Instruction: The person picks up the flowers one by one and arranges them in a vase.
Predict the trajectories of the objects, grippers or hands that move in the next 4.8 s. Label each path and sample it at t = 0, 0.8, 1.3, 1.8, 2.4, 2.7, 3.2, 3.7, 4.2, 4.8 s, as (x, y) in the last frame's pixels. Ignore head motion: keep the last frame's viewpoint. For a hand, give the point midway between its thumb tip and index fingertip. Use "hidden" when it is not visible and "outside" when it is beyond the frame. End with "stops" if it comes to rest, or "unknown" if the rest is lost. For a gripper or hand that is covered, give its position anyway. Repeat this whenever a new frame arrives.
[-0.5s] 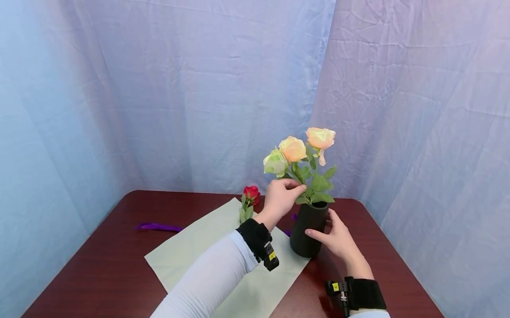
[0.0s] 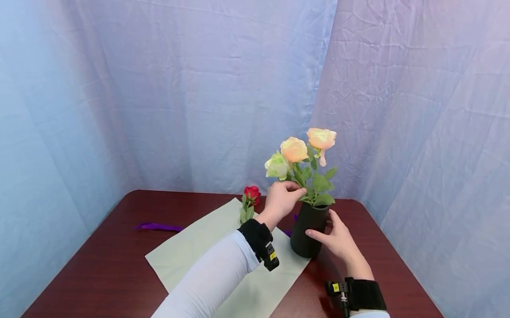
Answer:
left hand: (306, 191) (307, 194) (290, 197) (267, 197) (249, 205) (246, 211) (243, 222) (241, 231) stops

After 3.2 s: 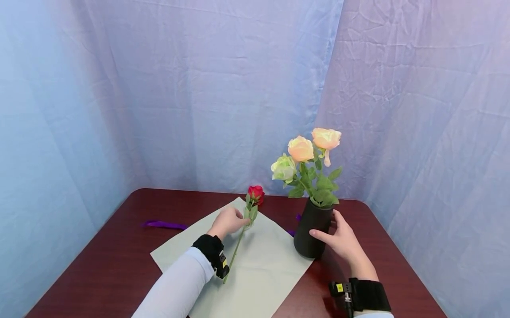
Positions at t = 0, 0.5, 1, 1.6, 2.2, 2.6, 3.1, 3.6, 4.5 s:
red rose: (248, 221) (247, 221) (247, 220) (249, 220) (249, 219) (247, 213) (250, 208) (250, 204) (238, 188)
left hand: (247, 221) (245, 230) (244, 229) (246, 229) (248, 226) (248, 218) (251, 212) (252, 210) (241, 194)

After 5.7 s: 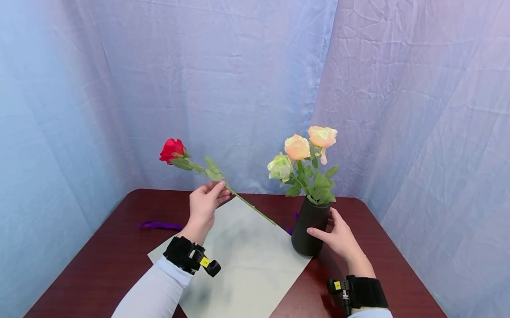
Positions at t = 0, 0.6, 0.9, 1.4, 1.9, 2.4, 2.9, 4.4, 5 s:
red rose: (217, 178) (213, 178) (215, 176) (224, 172) (234, 166) (237, 163) (238, 160) (262, 153) (274, 156)
left hand: (226, 183) (223, 183) (226, 182) (235, 177) (247, 172) (250, 168) (252, 166) (275, 161) (282, 168)

